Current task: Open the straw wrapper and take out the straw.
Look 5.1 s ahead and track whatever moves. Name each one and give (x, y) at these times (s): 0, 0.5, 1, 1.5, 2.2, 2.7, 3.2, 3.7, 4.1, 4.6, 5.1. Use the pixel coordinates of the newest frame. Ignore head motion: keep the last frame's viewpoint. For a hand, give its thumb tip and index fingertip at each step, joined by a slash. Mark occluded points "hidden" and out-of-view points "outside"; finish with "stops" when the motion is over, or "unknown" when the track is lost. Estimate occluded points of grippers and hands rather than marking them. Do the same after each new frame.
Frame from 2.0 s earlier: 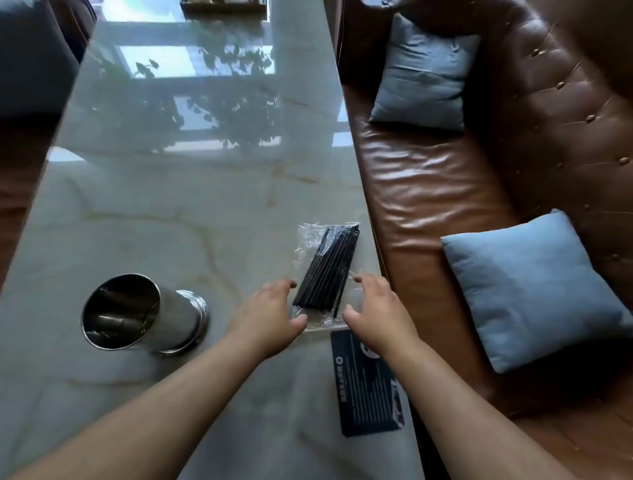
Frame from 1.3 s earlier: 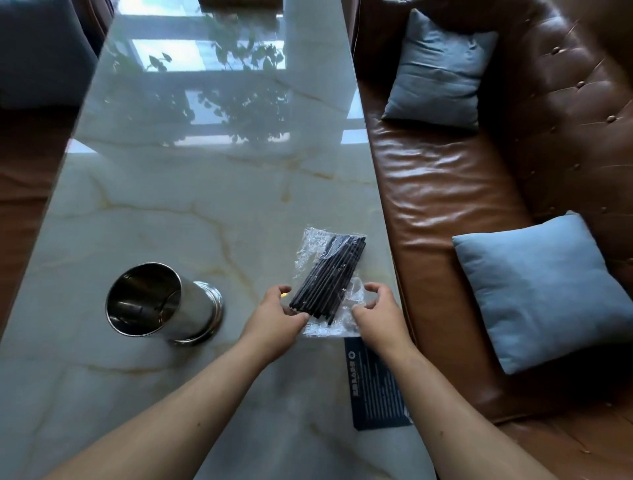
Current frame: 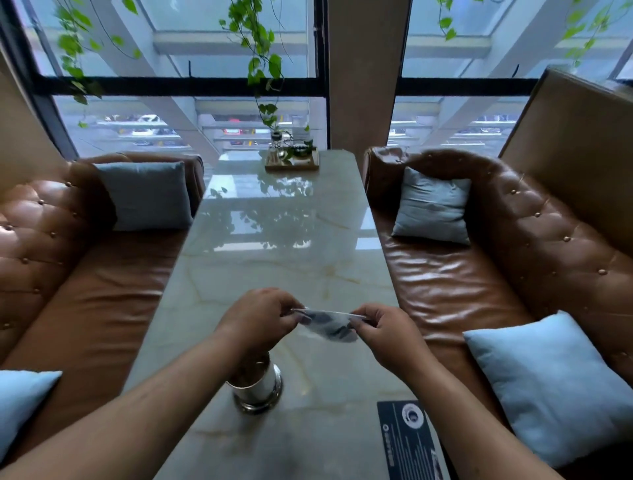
clear plastic straw wrapper: (329, 325) (299, 329) (249, 357) (244, 316) (271, 275) (273, 275) (265, 269) (260, 263) (262, 269) (260, 301) (286, 307)
bundle of black straws: (331, 328) (303, 341) (257, 373) (249, 307) (280, 285) (279, 290) (269, 296) (276, 280) (273, 288) (249, 324) (283, 332)
left hand: (302, 311)/(301, 307) (273, 308)/(264, 311) (256, 310)/(252, 278) (184, 218)/(207, 256) (179, 234)/(192, 242) (174, 236)/(190, 249) (173, 235)/(178, 237) (168, 246)/(177, 246) (169, 236)/(183, 240) (215, 208)/(220, 219) (153, 240)/(143, 230)
right hand: (353, 321)/(348, 325) (325, 308)/(323, 316) (289, 299)/(287, 307) (295, 338)/(278, 331) (331, 268)/(325, 262) (335, 264)/(330, 258) (324, 261)/(316, 259) (324, 258)/(325, 260) (334, 253)/(336, 251) (337, 316)/(326, 308) (320, 336)/(314, 321)

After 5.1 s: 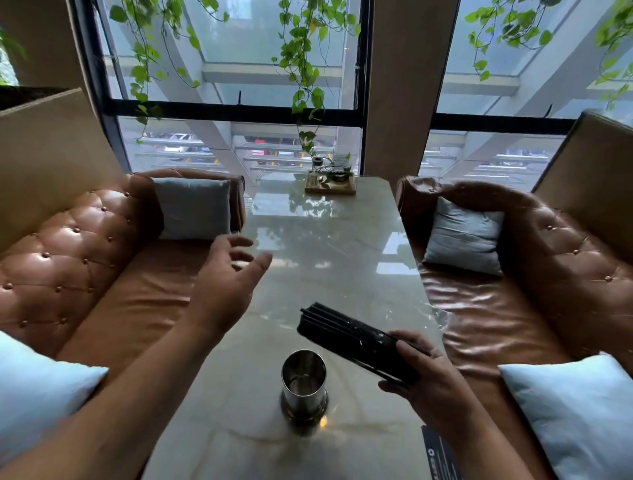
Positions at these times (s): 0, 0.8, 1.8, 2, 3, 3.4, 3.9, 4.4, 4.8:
clear plastic straw wrapper: (361, 322) (389, 349) (371, 348) (377, 340) (364, 340) (361, 342) (347, 337) (340, 328) (328, 319)
bundle of black straws: (358, 344) (394, 381) (384, 371) (392, 370) (384, 365) (382, 365) (352, 361) (325, 361) (304, 364)
left hand: (269, 253)/(253, 244) (309, 332)/(320, 332) (311, 370)/(309, 355) (304, 377)/(309, 349) (296, 339)/(299, 340) (294, 347)/(295, 348) (286, 358)/(287, 361) (282, 364)/(284, 369) (281, 366)/(282, 370)
right hand: (396, 350)/(388, 336) (424, 380)/(419, 367) (409, 363)/(405, 352) (422, 363)/(414, 353) (405, 355)/(403, 347) (401, 353)/(398, 345) (383, 342)/(383, 336) (368, 325)/(370, 321) (348, 308)/(351, 308)

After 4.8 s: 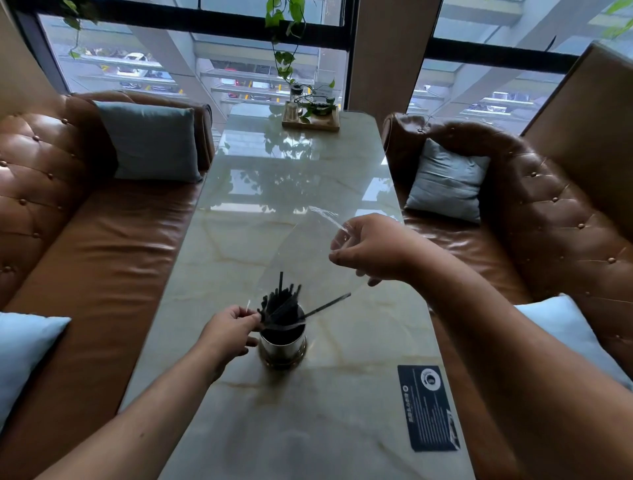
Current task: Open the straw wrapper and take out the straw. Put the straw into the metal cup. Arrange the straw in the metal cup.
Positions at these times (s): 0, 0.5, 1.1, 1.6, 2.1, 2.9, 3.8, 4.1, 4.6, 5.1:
clear plastic straw wrapper: (309, 267) (332, 258) (337, 250) (372, 342) (371, 353) stops
left hand: (257, 316)/(258, 320) (266, 308)/(263, 312) (331, 277)/(322, 278) (358, 334)/(356, 326) (356, 344)/(342, 327) (367, 367)/(357, 334) (264, 300)/(237, 289) (286, 320)/(268, 298) (299, 311)/(290, 292) (297, 312)/(273, 288)
right hand: (333, 256)/(336, 255) (372, 242)/(369, 240) (375, 299)/(373, 286) (395, 320)/(388, 312) (389, 348)/(389, 341) (376, 353)/(381, 321) (283, 304)/(292, 289) (292, 312)/(283, 302) (303, 310)/(292, 304) (299, 314)/(296, 299)

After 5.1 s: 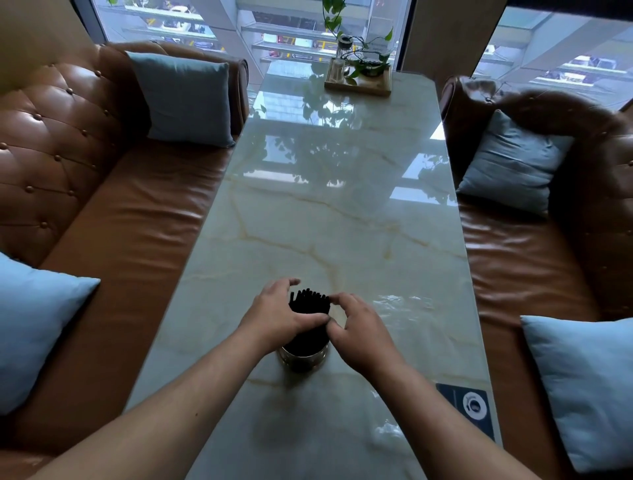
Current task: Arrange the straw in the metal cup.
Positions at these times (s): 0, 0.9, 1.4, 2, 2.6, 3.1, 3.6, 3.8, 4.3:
bundle of black straws: (309, 317) (311, 337) stops
few black straws: hidden (282, 301) (332, 287) (310, 309) hidden hidden hidden hidden hidden
few black straws: hidden hidden hidden hidden (312, 261) (341, 312) hidden hidden hidden
few black straws: hidden hidden hidden hidden hidden hidden hidden (305, 293) (279, 244)
left hand: (326, 318)/(300, 283) (286, 280)/(278, 278) (275, 276)/(276, 282) (298, 325)/(291, 318) (265, 238)/(262, 243) (296, 309)/(280, 298) (315, 309)/(308, 300) (310, 295)/(304, 289) (264, 204)/(258, 205)
right hand: (327, 319)/(326, 299) (341, 318)/(338, 300) (338, 267)/(316, 290) (302, 318)/(314, 320) (342, 286)/(324, 300) (328, 300)/(335, 321) (343, 313)/(348, 309) (335, 313)/(339, 311) (338, 287)/(332, 318)

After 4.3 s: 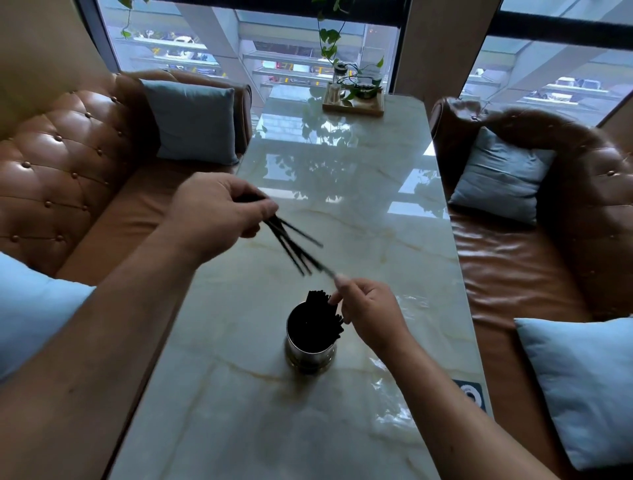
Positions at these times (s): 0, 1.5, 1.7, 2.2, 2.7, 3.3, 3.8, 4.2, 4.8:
bundle of black straws: (315, 321) (315, 321) (315, 321) (315, 321) (315, 321) (315, 321) (315, 321) (315, 323) (328, 320)
few black straws: hidden hidden (293, 265) (347, 270) hidden hidden hidden hidden hidden
few black straws: hidden hidden hidden hidden hidden (305, 249) (346, 272) hidden hidden
left hand: (276, 203)/(270, 204) (313, 281)/(309, 278) (288, 242)/(287, 242) (297, 286)/(297, 289) (319, 302)/(316, 286) (282, 219)/(280, 219) (296, 301)/(296, 300) (328, 364)/(298, 299) (344, 355)/(314, 280)
right hand: (339, 276)/(334, 305) (345, 296)/(344, 300) (349, 291)/(347, 301) (347, 252)/(338, 263) (342, 293)/(344, 285) (349, 281)/(346, 308) (343, 250)/(339, 272) (334, 303)/(337, 298) (352, 291)/(369, 285)

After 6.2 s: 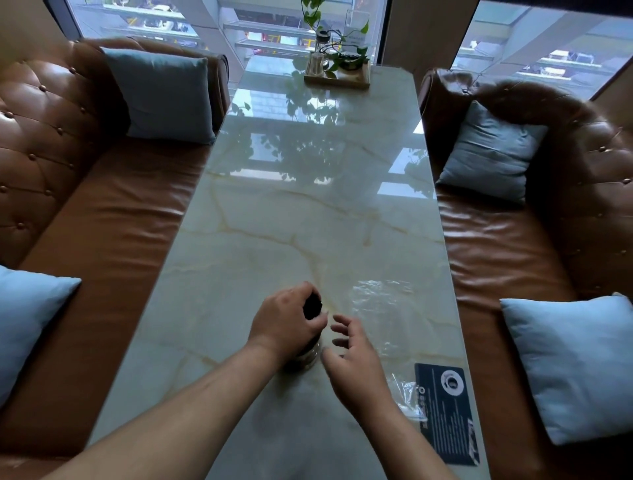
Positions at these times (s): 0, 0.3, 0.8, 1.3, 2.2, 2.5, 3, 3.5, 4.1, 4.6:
bundle of black straws: (311, 308) (306, 302) (300, 302) (283, 312) (287, 311) (289, 307) (287, 301) (284, 300) (281, 308) (284, 302)
left hand: (326, 311)/(315, 303) (316, 303)/(307, 299) (315, 296)/(298, 287) (265, 307)/(267, 292) (283, 305)/(283, 297) (286, 289)/(275, 302) (263, 307)/(251, 281) (283, 325)/(274, 313) (301, 256)/(283, 257) (262, 277)/(250, 276)
right hand: (325, 350)/(328, 319) (286, 358)/(312, 309) (281, 339)/(313, 298) (300, 307)/(298, 298) (302, 311)/(294, 302) (302, 292)/(298, 292) (323, 324)/(320, 294) (306, 321)/(302, 312) (287, 280)/(288, 289) (296, 281)/(298, 278)

